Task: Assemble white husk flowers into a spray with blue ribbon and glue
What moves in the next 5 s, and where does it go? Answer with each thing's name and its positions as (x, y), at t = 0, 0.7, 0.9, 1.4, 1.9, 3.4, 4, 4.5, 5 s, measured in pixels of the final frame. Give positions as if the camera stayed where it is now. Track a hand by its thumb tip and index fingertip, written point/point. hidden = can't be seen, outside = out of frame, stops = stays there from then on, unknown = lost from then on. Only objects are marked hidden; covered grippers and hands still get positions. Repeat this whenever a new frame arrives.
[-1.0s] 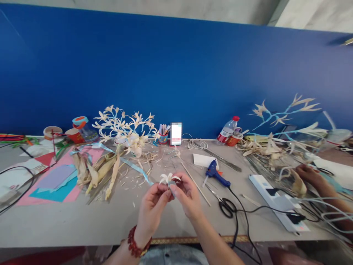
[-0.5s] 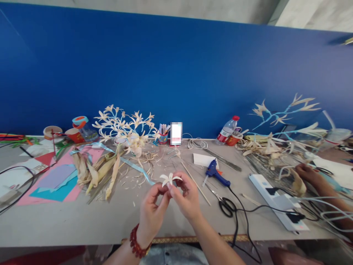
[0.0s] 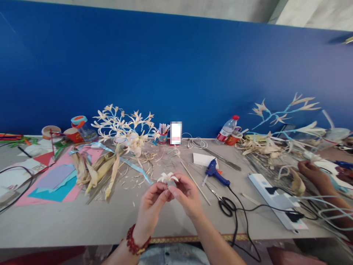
right hand: (170, 187)/(170, 186) (171, 185)/(171, 184) (171, 185)/(171, 185) (170, 184)/(174, 180) (172, 184)/(172, 187) (174, 186)/(174, 187) (170, 185)/(170, 183) (169, 187)/(169, 187) (167, 187)/(168, 188)

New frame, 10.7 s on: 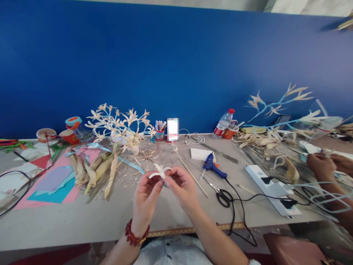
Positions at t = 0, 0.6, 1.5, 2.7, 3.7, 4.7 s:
white husk flower: (161, 172) (160, 171) (163, 174) (161, 173) (162, 180) (165, 179)
left hand: (161, 181)/(159, 175) (159, 181)/(159, 177) (161, 182)/(161, 181) (162, 182)/(161, 179) (162, 186)/(165, 182) (162, 186)/(165, 184)
right hand: (165, 177)/(166, 177) (164, 176)/(166, 177) (165, 178)/(165, 179) (164, 175)/(166, 178) (165, 184)/(164, 181) (169, 184)/(169, 183)

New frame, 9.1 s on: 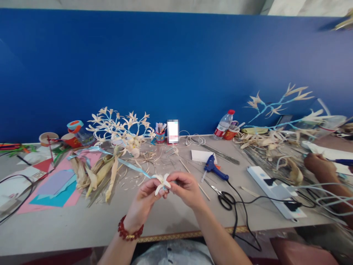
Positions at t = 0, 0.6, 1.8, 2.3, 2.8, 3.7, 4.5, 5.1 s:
white husk flower: (163, 182) (163, 176) (163, 176) (168, 173) (166, 185) (169, 178) (163, 176) (161, 178)
left hand: (163, 189)/(163, 192) (161, 184)/(162, 183) (164, 184)/(164, 180) (146, 176)/(149, 184) (147, 173)/(157, 180) (113, 185)/(110, 184) (161, 179)/(160, 177) (162, 181)/(159, 180)
right hand: (168, 186)/(166, 185) (166, 180)/(165, 182) (167, 181)/(167, 182) (172, 179)/(171, 179) (170, 186)/(169, 189) (173, 181)/(173, 183) (165, 180)/(166, 182) (164, 181)/(165, 183)

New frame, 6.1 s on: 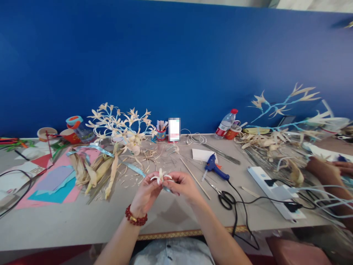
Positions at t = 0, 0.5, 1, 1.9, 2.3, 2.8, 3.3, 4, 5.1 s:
left hand: (161, 180)/(161, 178) (163, 180)/(160, 175) (161, 180)/(159, 176) (161, 181)/(158, 176) (161, 180)/(158, 176) (161, 182)/(161, 179) (160, 181)/(159, 178) (162, 179)/(159, 176) (161, 182)/(158, 185)

